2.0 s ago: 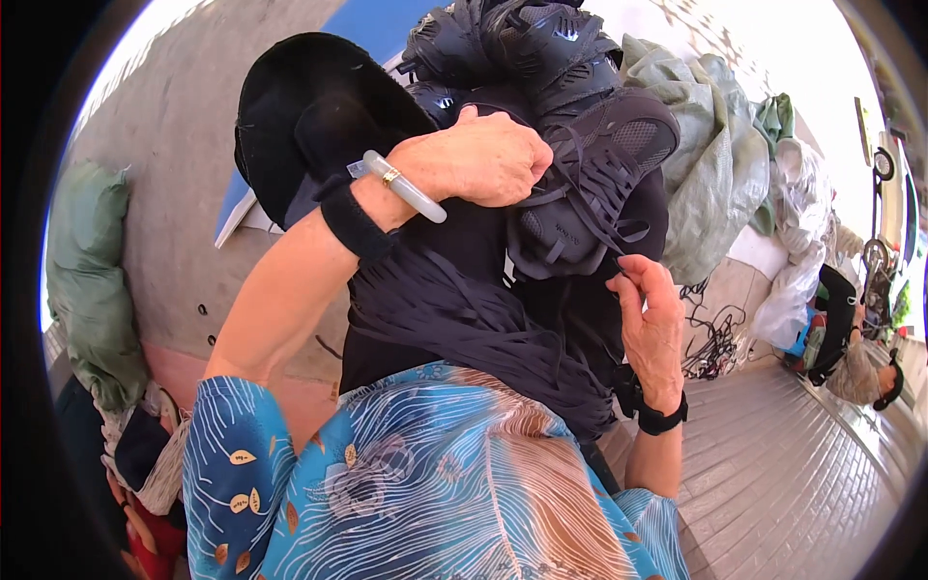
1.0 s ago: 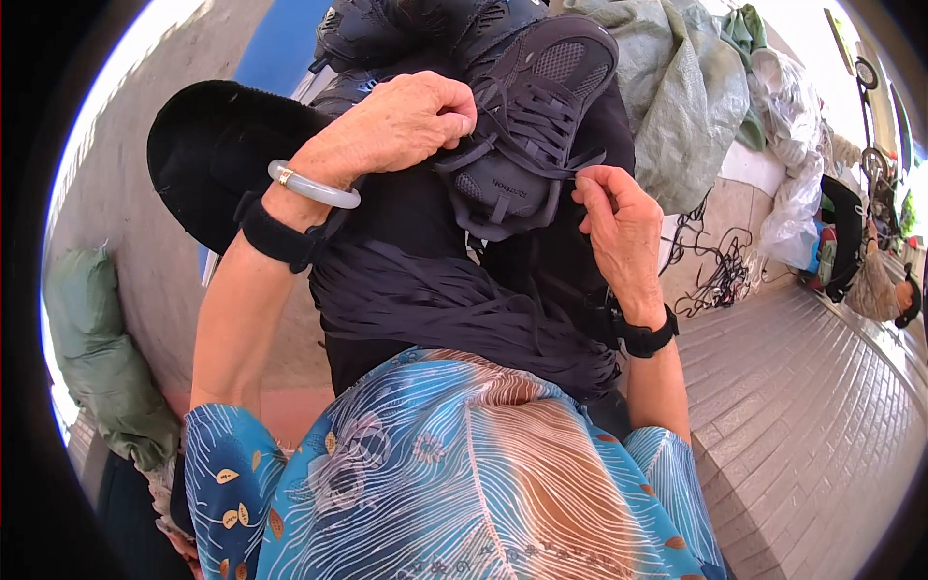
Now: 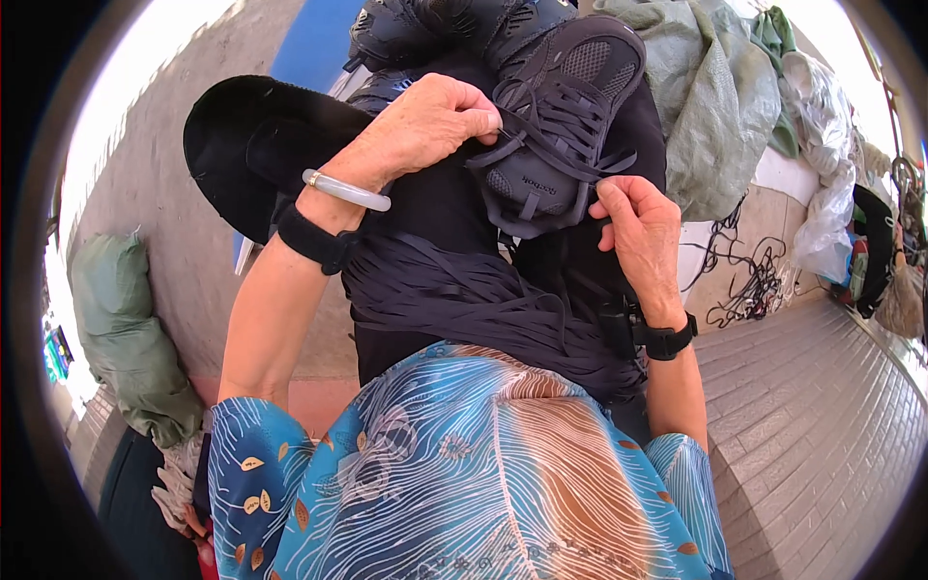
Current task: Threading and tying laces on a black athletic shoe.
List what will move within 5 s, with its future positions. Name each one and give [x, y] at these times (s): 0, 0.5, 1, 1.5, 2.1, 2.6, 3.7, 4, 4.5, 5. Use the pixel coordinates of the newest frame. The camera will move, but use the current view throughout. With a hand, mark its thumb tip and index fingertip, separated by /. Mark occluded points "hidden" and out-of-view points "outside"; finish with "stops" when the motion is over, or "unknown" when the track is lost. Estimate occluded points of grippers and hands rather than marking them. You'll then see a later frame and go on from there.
flat black shoelace: [558, 135] [563, 136] [561, 132] [565, 122] [567, 114] [563, 119] [548, 111] [555, 110] [553, 110] [543, 132]
left hand: [495, 120]/[486, 132] [504, 129]/[489, 130] [494, 129]/[486, 125] [506, 146]/[504, 128] [502, 145]/[507, 127] [503, 145]/[507, 123] [488, 153]/[496, 132] [491, 119]/[510, 91] [501, 129]/[500, 108] [463, 114]/[448, 135]
right hand: [606, 186]/[599, 191] [603, 187]/[604, 193] [580, 205]/[605, 193] [595, 198]/[606, 186] [575, 201]/[579, 194] [520, 210]/[525, 211] [531, 161]/[535, 157] [515, 182]/[522, 161] [510, 147]/[529, 146] [579, 238]/[588, 246]

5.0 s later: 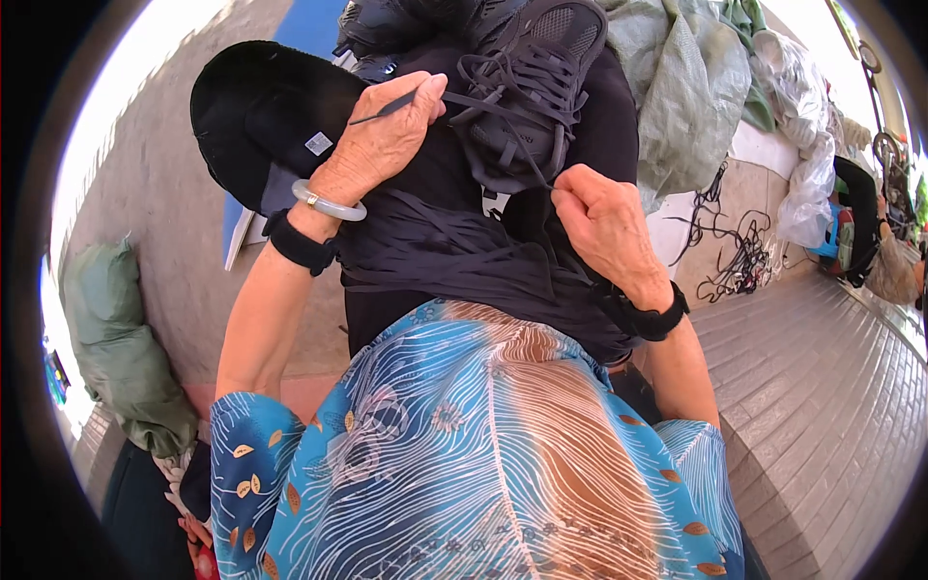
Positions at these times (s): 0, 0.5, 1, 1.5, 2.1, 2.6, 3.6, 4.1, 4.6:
black mesh shoe upper with lacing: [529, 93] [546, 79] [539, 78] [532, 91] [544, 89] [531, 90] stops
left hand: [449, 80]/[436, 104] [443, 82]/[422, 114] [450, 89]/[433, 119] [425, 78]/[409, 113] [412, 31]/[390, 80] [484, 81]/[478, 71] [471, 66]/[440, 87] [440, 58]/[436, 70] [434, 90]/[442, 89]
right hand: [564, 188]/[572, 195] [502, 131]/[499, 141] [462, 155]/[471, 135] [541, 232]/[547, 229] [550, 180]/[549, 175] [564, 143]/[570, 138] [576, 138]/[573, 140] [576, 154]/[579, 158] [579, 189]/[585, 192]

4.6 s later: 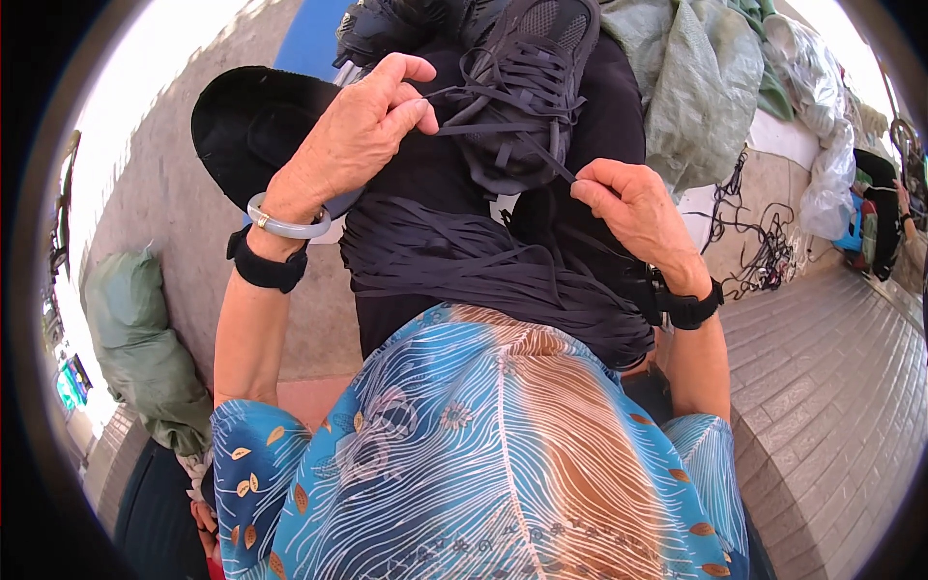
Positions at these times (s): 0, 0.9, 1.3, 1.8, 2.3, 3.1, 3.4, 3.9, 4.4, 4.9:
black mesh shoe upper with lacing: [528, 90] [523, 90] [522, 89] [526, 91] [525, 86] [531, 85] [529, 85] [539, 82] [533, 80] [535, 73]
flat black shoelace: [521, 96] [521, 88] [522, 94] [525, 98] [522, 92] [532, 93] [533, 93] [545, 92] [534, 92] [533, 83]
left hand: [421, 95]/[431, 93] [448, 108]/[447, 97] [442, 103]/[441, 95] [445, 94]/[450, 93] [448, 90]/[446, 92] [466, 104]/[461, 111] [469, 102]/[466, 108] [479, 99]/[475, 106] [465, 112]/[461, 112] [474, 124]/[468, 102]
right hand: [582, 186]/[589, 189] [608, 203]/[584, 188] [628, 202]/[612, 203] [590, 155]/[589, 145] [586, 149]/[589, 147] [578, 152]/[582, 148] [567, 175]/[593, 167] [592, 164]/[598, 166] [583, 163]/[592, 167] [553, 160]/[568, 162]

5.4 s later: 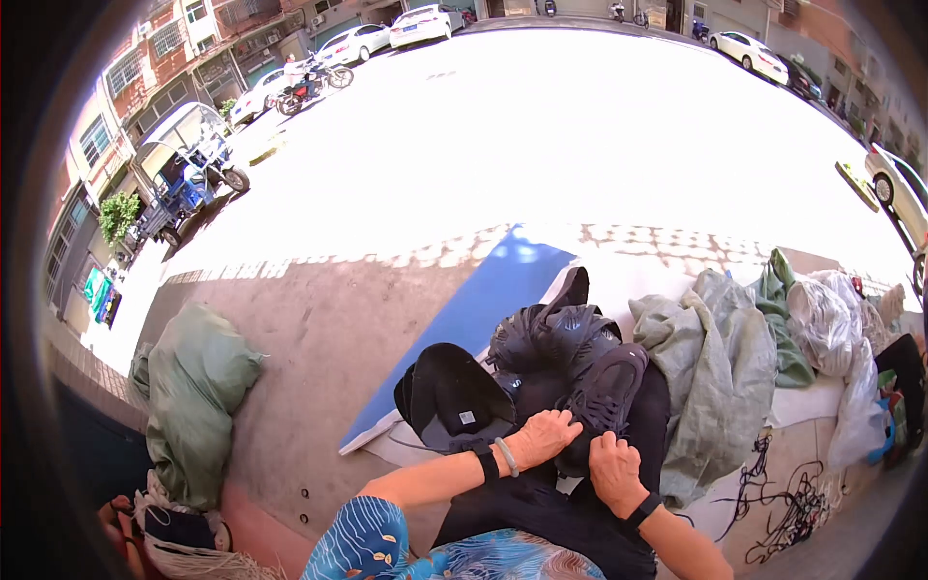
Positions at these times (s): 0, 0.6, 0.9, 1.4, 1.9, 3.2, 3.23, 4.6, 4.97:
black mesh shoe upper with lacing: [602, 402] [607, 373] [616, 368] [591, 385] [588, 385] [574, 407] [575, 408] [561, 397] [517, 360]
stack of unlaced black shoe uppers: hidden hidden hidden hidden hidden hidden hidden [628, 378] [612, 392]
left hand: [565, 435]/[568, 431] [585, 404]/[577, 400] [601, 392]/[593, 383] [562, 422]/[563, 419] [577, 417]/[575, 414] [568, 483]/[566, 461] [567, 484]/[566, 461] [534, 388]/[549, 397] [454, 363]/[458, 367]
right hand: [600, 460]/[601, 452] [590, 409]/[591, 411] [597, 401]/[598, 404] [589, 396]/[589, 397] [587, 420]/[591, 411] [623, 391]/[624, 400] [628, 391]/[623, 402] [596, 431]/[614, 401] [590, 439]/[606, 411]

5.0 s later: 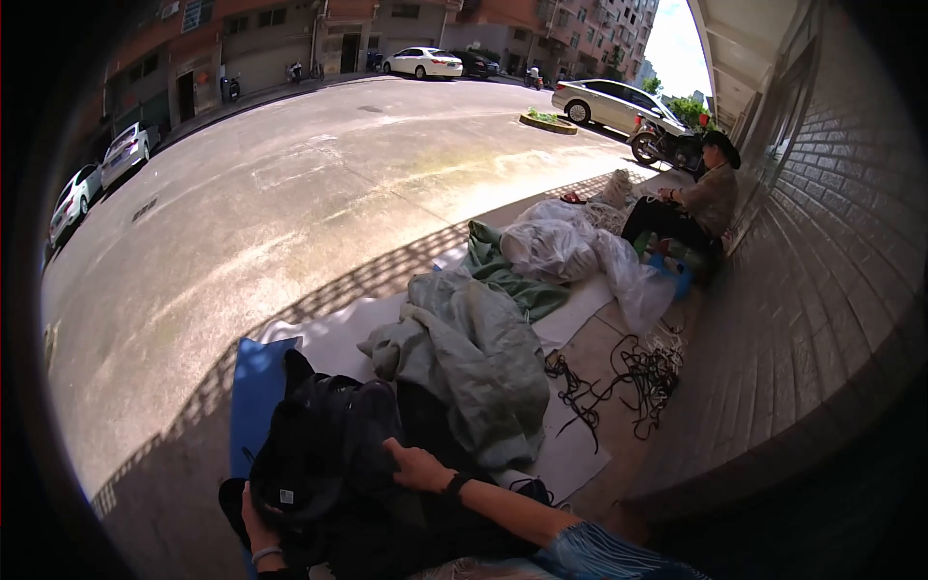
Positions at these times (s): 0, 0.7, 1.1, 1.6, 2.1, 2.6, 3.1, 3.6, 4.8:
black mesh shoe upper with lacing: [300, 457] [304, 458] [307, 464] [311, 481] [306, 493] [307, 491] [296, 494] [272, 491] [272, 491]
stack of unlaced black shoe uppers: [371, 429] [362, 445] [362, 445] [362, 445] [362, 445] [362, 445] [362, 445] [364, 441] [361, 423]
stack of black shoe uppers with white labels: [236, 507] [236, 507] [236, 507] [236, 507] [236, 507] [252, 515] [249, 514] [218, 498] [218, 498]
left hand: [254, 490]/[260, 491] [273, 470]/[260, 468] [299, 492]/[276, 477] [295, 519]/[264, 505] [247, 520]/[241, 519] [258, 520]/[239, 512] [261, 521]/[245, 509] [244, 521]/[230, 510] [325, 460]/[316, 455]
right hand: [396, 474]/[387, 446] [408, 542]/[403, 520] [440, 552]/[431, 545] [304, 485]/[318, 493] [307, 505]/[312, 508] [305, 506]/[317, 511] [296, 546]/[292, 532] [381, 455]/[378, 433] [393, 448]/[405, 435]

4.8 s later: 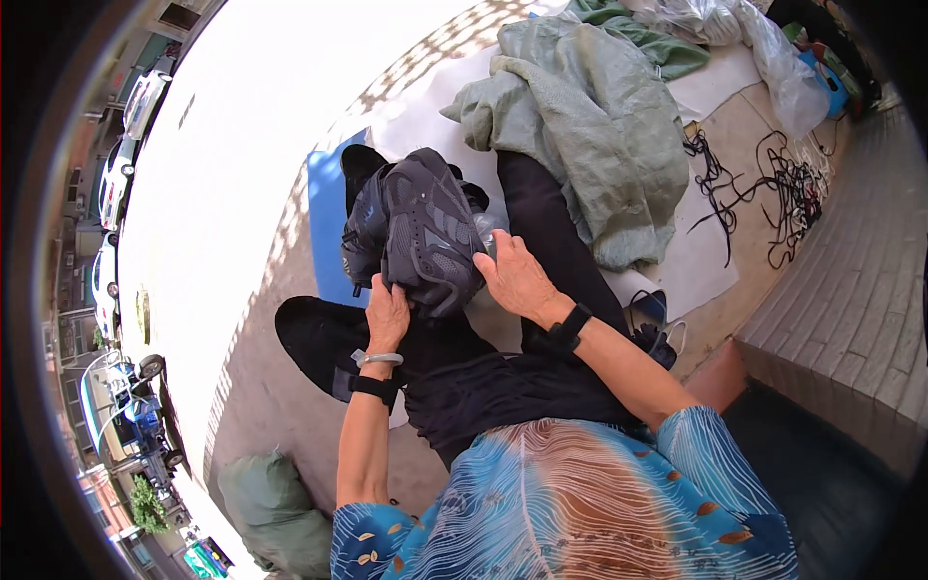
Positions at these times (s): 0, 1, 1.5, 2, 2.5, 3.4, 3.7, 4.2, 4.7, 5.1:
stack of unlaced black shoe uppers: [434, 235] [449, 255] [464, 259] [457, 276] [463, 267] [463, 251] [467, 249] [468, 257] [462, 257] [466, 265]
left hand: [400, 283]/[390, 276] [454, 319]/[429, 302] [430, 312]/[418, 301] [439, 326]/[421, 317] [467, 318]/[443, 317] [466, 303]/[452, 253] [483, 290]/[479, 250] [468, 287]/[445, 252] [482, 308]/[450, 267] [467, 309]/[447, 283]
right hand: [480, 261]/[498, 238] [466, 282]/[474, 227] [485, 290]/[482, 240] [496, 265]/[478, 231] [498, 250]/[472, 221] [500, 291]/[510, 267] [510, 280]/[515, 271] [512, 283]/[518, 271] [514, 287]/[520, 277] [592, 222]/[588, 218]

